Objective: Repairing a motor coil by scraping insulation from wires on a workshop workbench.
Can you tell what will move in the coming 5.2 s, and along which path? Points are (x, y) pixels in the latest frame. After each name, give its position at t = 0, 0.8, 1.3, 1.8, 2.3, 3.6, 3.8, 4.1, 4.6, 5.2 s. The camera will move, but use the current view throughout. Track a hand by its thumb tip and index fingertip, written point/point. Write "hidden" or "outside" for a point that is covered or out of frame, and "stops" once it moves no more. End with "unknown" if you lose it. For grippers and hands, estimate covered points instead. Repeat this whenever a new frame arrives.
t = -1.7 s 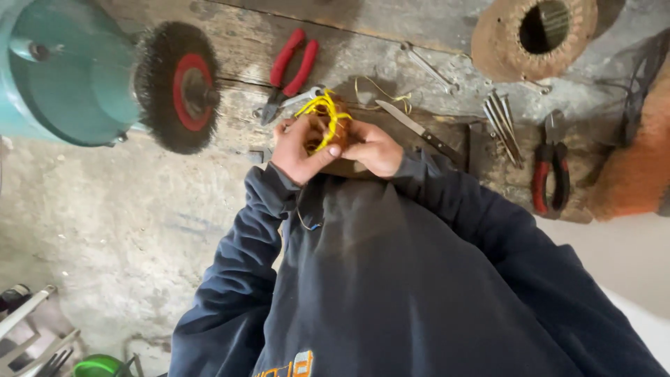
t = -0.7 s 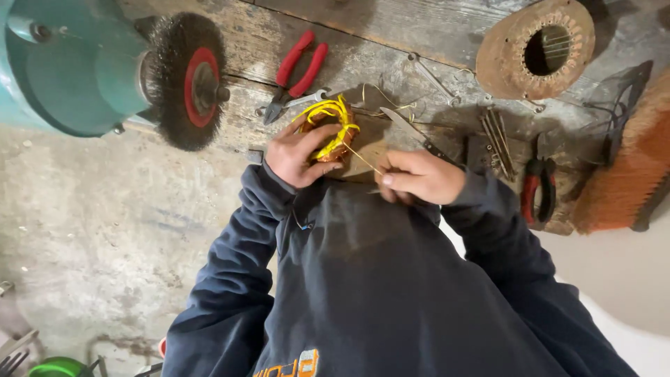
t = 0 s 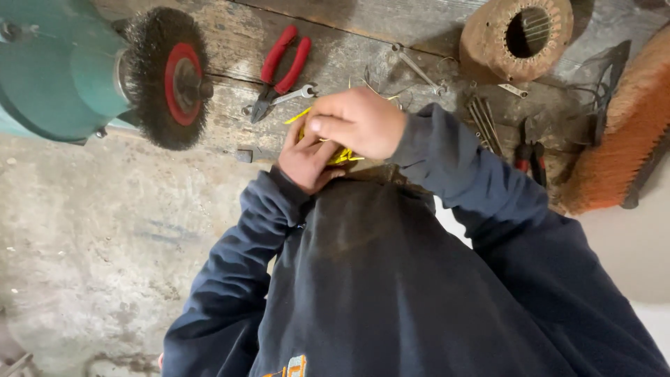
copper wire motor coil: (333, 150) (328, 133) (344, 121) (332, 119) (321, 116) (336, 106) (335, 112) (332, 118) (335, 122) (330, 120)
tangled yellow sleeved wire: (324, 111) (330, 119) (341, 104) (329, 100) (318, 100) (339, 101) (336, 104) (334, 108) (340, 110) (335, 106)
pale binding string: (319, 138) (353, 100) (362, 83) (362, 83) hidden hidden hidden hidden hidden hidden
pale binding string: hidden hidden hidden hidden (348, 127) (253, 150) (251, 162) hidden hidden hidden
left hand: (343, 168)/(345, 136) (343, 166)/(338, 142) (350, 150)/(337, 142) (340, 150)/(338, 129) (324, 148)/(320, 123) (291, 124)/(286, 133) (306, 126)/(297, 127) (342, 147)/(334, 121) (355, 162)/(352, 118) (348, 154)/(346, 137)
right hand: (314, 126)/(310, 131) (389, 125)/(385, 114) (372, 162)/(361, 154) (337, 147)/(326, 127) (363, 140)/(366, 147) (255, 160)/(276, 156) (257, 170)/(266, 152) (252, 166)/(256, 155) (404, 165)/(411, 163) (368, 150)/(367, 128)

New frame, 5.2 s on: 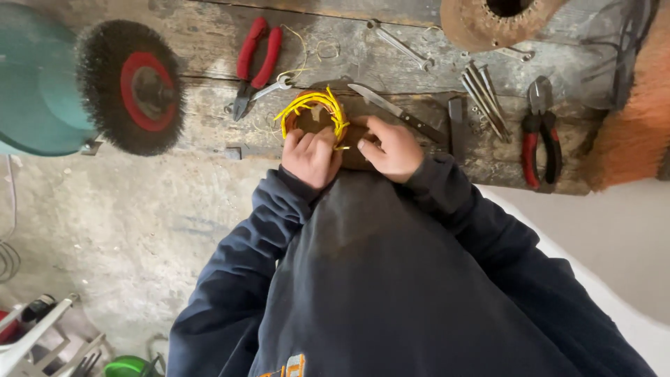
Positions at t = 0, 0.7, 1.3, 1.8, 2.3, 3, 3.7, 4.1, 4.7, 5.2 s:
copper wire motor coil: (314, 117) (300, 119) (304, 122) (312, 118) (313, 123) (317, 124) (313, 123) (317, 121) (310, 122) (311, 128)
yellow lead wires with blue tips: hidden hidden (244, 163) (247, 162) (270, 158) (253, 184) (385, 70) (358, 75) stops
tangled yellow sleeved wire: (317, 102) (293, 107) (306, 105) (314, 101) (318, 101) (319, 101) (325, 104) (329, 102) (316, 102) (325, 109)
short curved yellow wire: hidden hidden hidden hidden hidden hidden hidden hidden (326, 148) (404, 39)
pale binding string: hidden (321, 126) (358, 150) (669, 182) (648, 154) (622, 117) stops
left hand: (338, 149)/(332, 133) (302, 148)/(284, 132) (317, 154)/(309, 133) (331, 157)/(332, 132) (288, 159)/(271, 133) (293, 170)/(288, 163) (315, 159)/(311, 143) (315, 156)/(314, 141) (311, 155)/(309, 145) (291, 147)/(278, 116)
right hand: (359, 143)/(357, 120) (323, 136)/(315, 128) (411, 181)/(431, 188) outside/(665, 155) outside (323, 167)/(317, 145) (437, 87)/(433, 83) (381, 127)/(379, 103) (331, 150)/(328, 139) (423, 58)/(432, 45)

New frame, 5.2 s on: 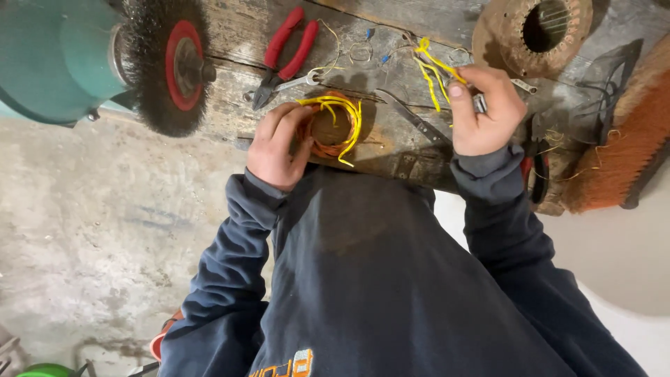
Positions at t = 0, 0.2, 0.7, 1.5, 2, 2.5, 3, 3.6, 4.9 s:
copper wire motor coil: (330, 126) (330, 126) (334, 127) (338, 128) (339, 114) (329, 120) (320, 121) stops
yellow lead wires with blue tips: (429, 80) (429, 80) (429, 80) (429, 80) (429, 80) (429, 80) (427, 73) (432, 95) (353, 142)
tangled yellow sleeved wire: (345, 110) (348, 111) (345, 112) (347, 110) (368, 122) (426, 106) (392, 103) (381, 112) (377, 163)
short curved yellow wire: (438, 61) (413, 81) (389, 79) (389, 79) (389, 79) (389, 79) (390, 76) (403, 81) (376, 116)
left hand: (309, 140)/(307, 107) (312, 129)/(306, 94) (323, 117)/(317, 106) (338, 114)/(334, 89) (358, 154)/(354, 102) (371, 156)/(378, 107) (356, 144)/(363, 130) (355, 145)/(366, 133) (369, 152)/(375, 138)
right hand: (456, 80)/(464, 71) (437, 102)/(444, 82) (349, 125)/(358, 99) (354, 112)/(371, 106) (380, 129)/(394, 122) (453, 94)/(472, 86) (417, 96)/(436, 72) (397, 121)/(407, 101) (366, 167)/(363, 155)

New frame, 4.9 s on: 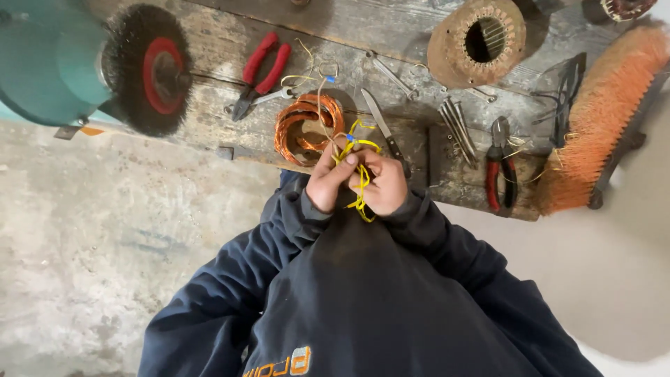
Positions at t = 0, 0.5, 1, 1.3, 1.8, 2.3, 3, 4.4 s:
yellow lead wires with blue tips: (337, 141) (333, 150) (341, 153) (349, 162) (329, 184) (290, 210) (156, 223) (283, 31)
tangled yellow sleeved wire: (361, 173) (367, 161) (392, 147) (405, 141) (392, 136) (365, 163) (365, 177) (377, 106)
short curved yellow wire: (358, 128) (349, 122) (359, 117) (368, 118) (363, 115) (334, 141) (336, 155) (343, 78)
left hand: (353, 161)/(359, 148) (346, 154)/(351, 135) (353, 152)/(363, 120) (370, 166)/(382, 130) (334, 186)/(345, 158) (281, 214)/(293, 202) (132, 238)/(139, 226) (345, 146)/(339, 114)
right hand: (351, 176)/(348, 165) (366, 163)/(358, 153) (381, 149)/(376, 123) (368, 146)/(368, 135) (376, 134)/(369, 135) (343, 167)/(333, 170) (346, 177)/(335, 182) (360, 106)/(344, 91)

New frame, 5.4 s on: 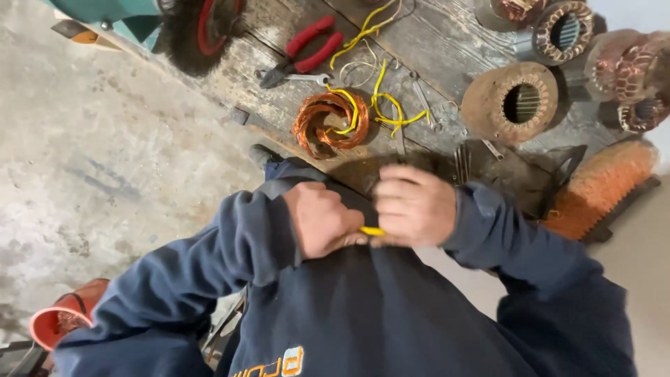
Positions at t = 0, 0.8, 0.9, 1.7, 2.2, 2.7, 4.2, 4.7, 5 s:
thin copper wire with yellow sleeve: (371, 230) (389, 221) (392, 212) (419, 201) (397, 233) (435, 228) (426, 229) (416, 241) (407, 238)
left hand: (363, 244)/(345, 231) (317, 205)/(331, 194) (317, 202)/(319, 178) (407, 199)/(434, 179) (398, 241)/(389, 230) (298, 206)/(289, 197) (397, 216)/(387, 214) (410, 241)/(384, 238) (386, 237)/(355, 235)
right hand: (371, 243)/(393, 220) (393, 236)/(416, 225) (393, 227)/(406, 216) (405, 207)/(412, 194) (402, 241)/(404, 235) (450, 233)/(448, 217) (421, 233)/(429, 214) (413, 247)/(423, 230) (416, 249)/(426, 231)

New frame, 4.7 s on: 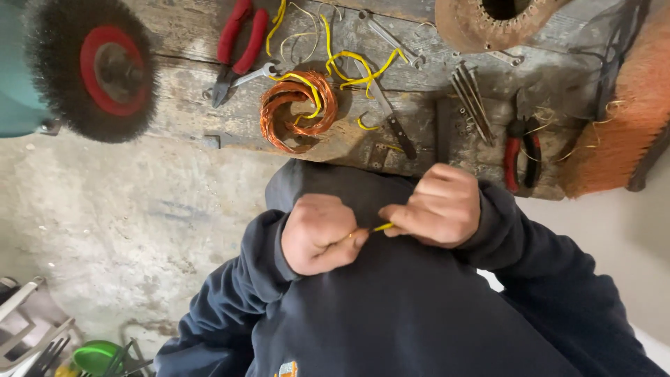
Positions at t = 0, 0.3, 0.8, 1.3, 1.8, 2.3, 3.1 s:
thin copper wire with yellow sleeve: (379, 227) (373, 225) (349, 206) (365, 216) (358, 223) (353, 229) (328, 207)
left hand: (365, 234)/(336, 240) (342, 235)/(313, 242) (301, 204)/(301, 213) (320, 209)/(322, 217) (335, 226)/(317, 232) (336, 248)/(333, 243) (279, 245)/(273, 247)
right hand: (385, 231)/(388, 210) (393, 230)/(390, 212) (390, 210)/(389, 202) (393, 205)/(376, 197) (382, 219)/(329, 187) (383, 202)/(356, 218) (401, 143)/(414, 104)

